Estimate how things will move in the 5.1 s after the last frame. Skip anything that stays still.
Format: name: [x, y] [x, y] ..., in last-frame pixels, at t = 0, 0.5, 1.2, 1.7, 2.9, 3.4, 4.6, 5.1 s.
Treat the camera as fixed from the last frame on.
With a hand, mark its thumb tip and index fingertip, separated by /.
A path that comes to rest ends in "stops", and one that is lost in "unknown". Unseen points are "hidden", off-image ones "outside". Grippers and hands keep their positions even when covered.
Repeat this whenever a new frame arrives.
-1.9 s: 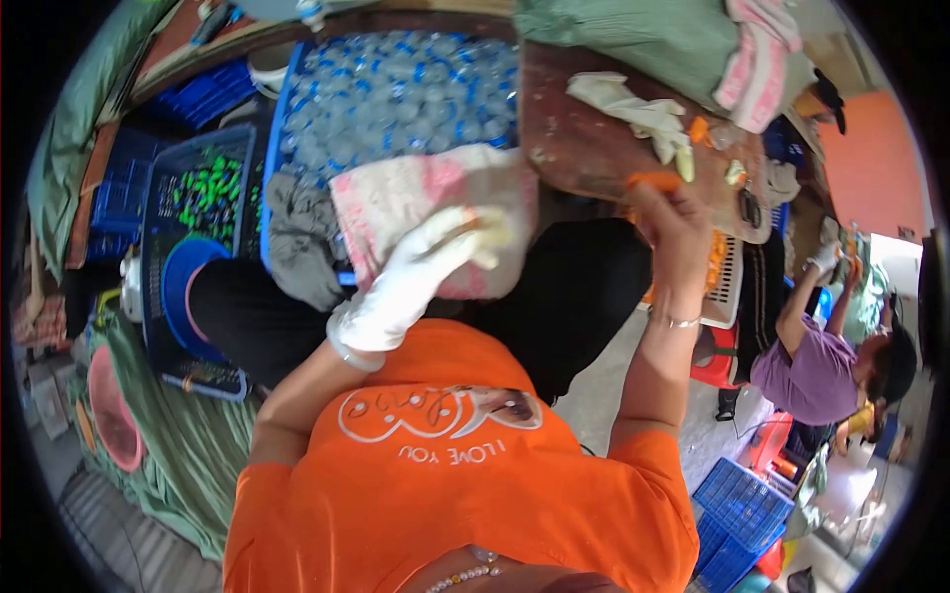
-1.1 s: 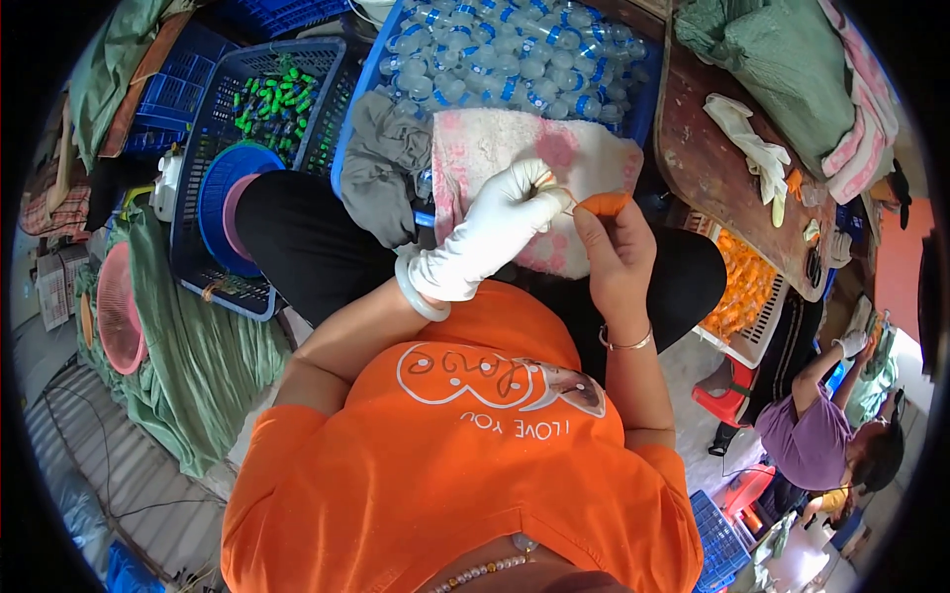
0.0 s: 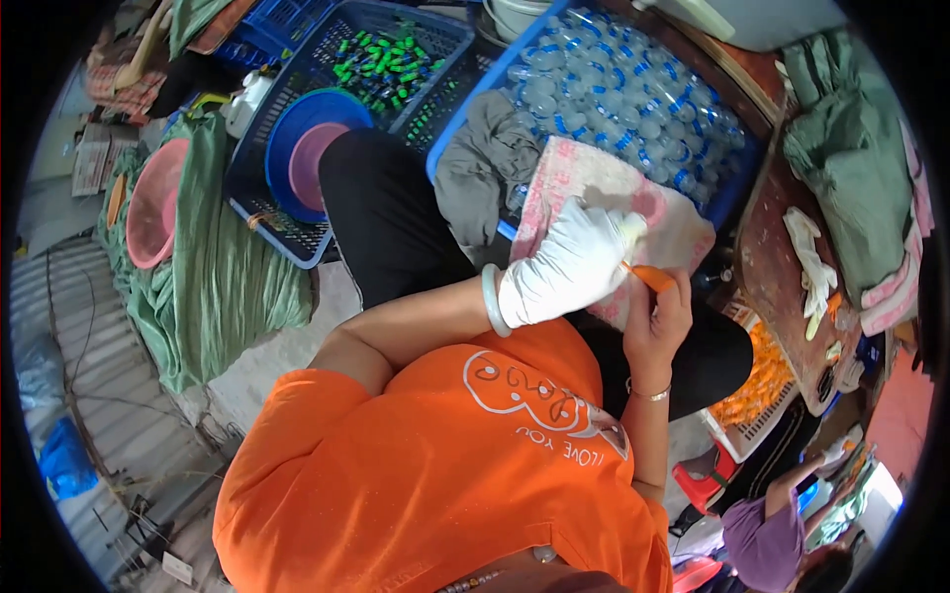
pink plastic basin: [315, 165] [315, 165] [315, 165] [315, 165] [345, 167] [343, 165] [327, 167] [316, 190]
blue crate of clear bottles: [609, 126] [609, 126] [605, 120] [605, 122] [594, 112] stops
blue plastic basin: [304, 148] [304, 148] [304, 148] [304, 148] [328, 154] [322, 148] [302, 152] [302, 152]
left hand: [621, 252]/[627, 231] [516, 150]/[501, 120] [463, 113]/[443, 107] [442, 113]/[419, 101] [333, 194]/[336, 198] [337, 193]/[341, 204] [295, 197]/[266, 198] [274, 195]/[260, 193]
right hand: [636, 283]/[638, 274] [699, 248]/[720, 242] [683, 229]/[677, 227] [671, 256]/[678, 248] [554, 254]/[549, 247] [545, 273]/[542, 268] [532, 276]/[529, 268] [593, 205]/[596, 188]

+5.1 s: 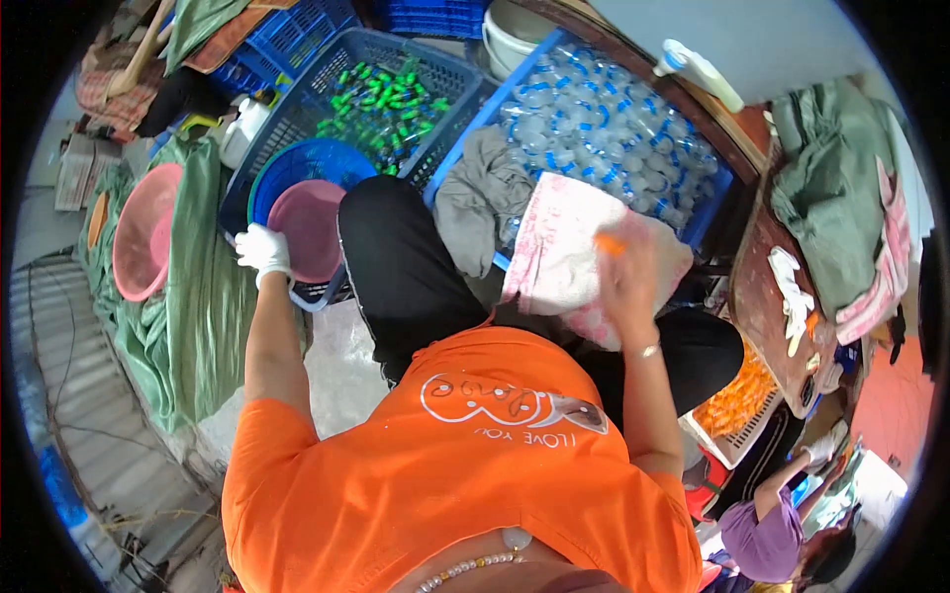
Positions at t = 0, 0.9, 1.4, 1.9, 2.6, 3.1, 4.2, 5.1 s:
pink plastic basin: [309, 230] [400, 74] [458, 77] [521, 98] [655, 160] [657, 170] stops
blue crate of clear bottles: [594, 156] [594, 156] [594, 156] [594, 156] [594, 156] [516, 134] [552, 149] [552, 149]
dark blue basket of green parts: [356, 141] [356, 141] [356, 141] [356, 141] [356, 141] [356, 141] [346, 159] [333, 150]
left hand: [269, 234]/[254, 232] [335, 112]/[341, 104] [392, 95]/[395, 90] [434, 78]/[436, 61] [592, 107]/[578, 79] [467, 121]/[450, 117] [361, 258]/[352, 239] [313, 235]/[316, 229]
right hand: [601, 254]/[604, 239] [617, 126]/[633, 109] [553, 92]/[558, 72] [608, 112]/[606, 95] [695, 214]/[712, 198] [707, 309]/[706, 299] [681, 295]/[683, 286] [665, 411]/[668, 403]

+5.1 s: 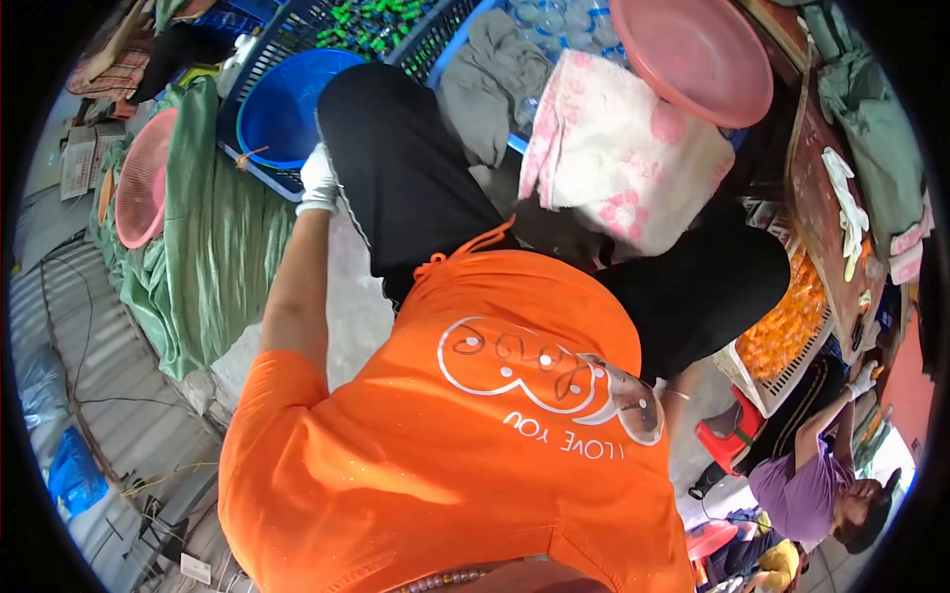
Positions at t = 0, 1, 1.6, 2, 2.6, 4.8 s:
blue crate of clear bottles: [557, 37] [557, 37] [557, 37] [557, 37] [578, 23] outside
gray cloth: [493, 83] [493, 83] [493, 83] [508, 83] [513, 23] [513, 23]
dark blue basket of green parts: [338, 59] [349, 43] stops
left hand: [321, 147]/[325, 143] [415, 200]/[414, 189] [312, 113]/[315, 108] [505, 28]/outside [495, 126]/[483, 111] [592, 36]/[587, 27]
right hand: [705, 344]/[708, 336] [646, 341]/[651, 338] [681, 354]/[686, 352] [727, 177]/[729, 141] [698, 135]/[689, 105] unknown

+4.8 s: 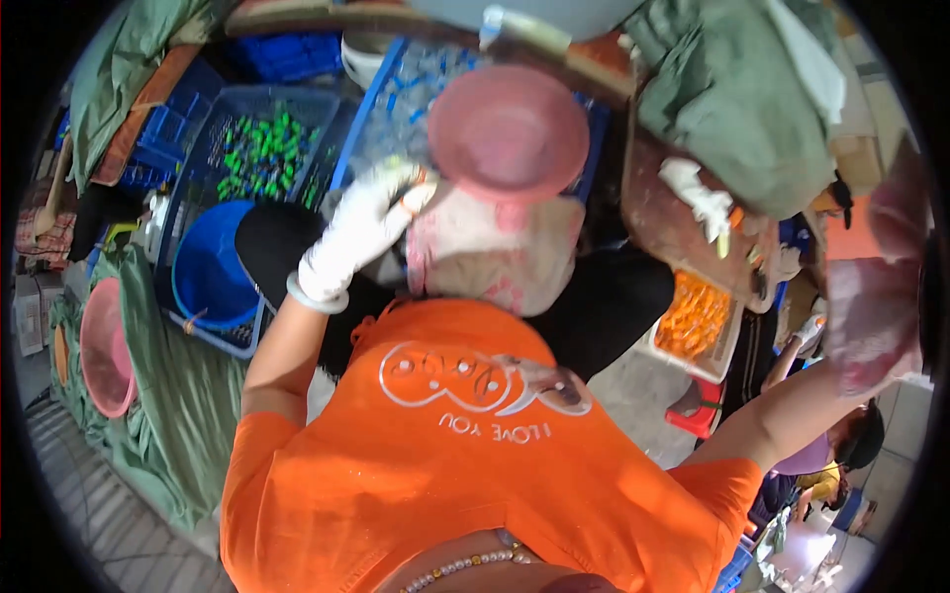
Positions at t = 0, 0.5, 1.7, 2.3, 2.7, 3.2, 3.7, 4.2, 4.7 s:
white sheet: [809, 59] [809, 59] [809, 59] [809, 59] [806, 47] [844, 77] hidden hidden hidden
left hand: [424, 197]/[421, 183] [400, 201]/[398, 194] [358, 177]/[370, 182] [455, 215]/[463, 216] [389, 205]/[393, 212] [368, 199]/[375, 208] [378, 190]/[382, 187] [329, 217]/[330, 213] [372, 201]/[377, 196]

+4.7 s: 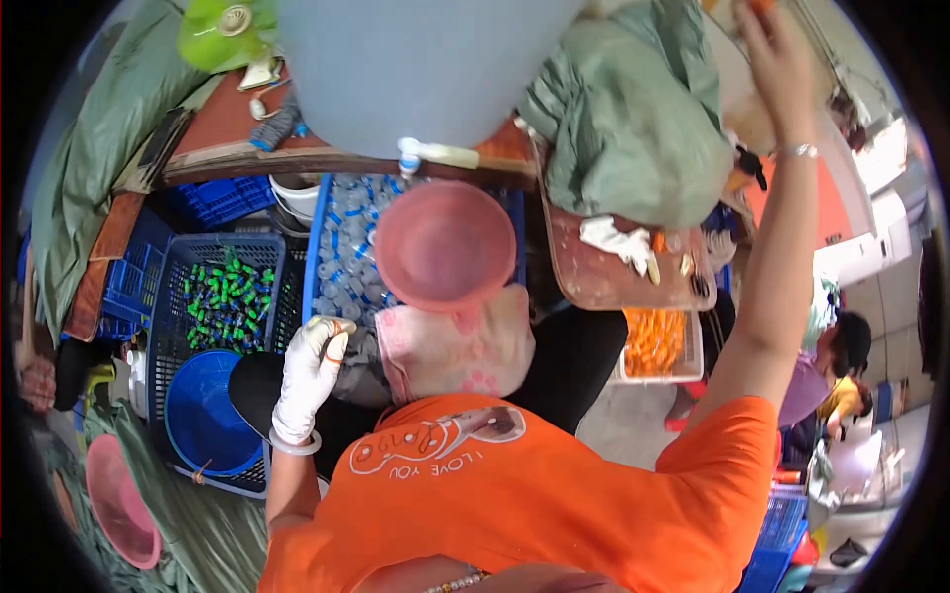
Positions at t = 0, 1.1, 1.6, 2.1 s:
small clear plastic piece: hidden [679, 245] [686, 244] [468, 337]
left hand: [344, 341]/[346, 335] [487, 332]/[489, 325] [475, 342]/[474, 332] [455, 355]/[450, 341]
right hand: [743, 9]/outside [669, 250]/[682, 239] [691, 249]/[698, 236] [482, 336]/[476, 321]

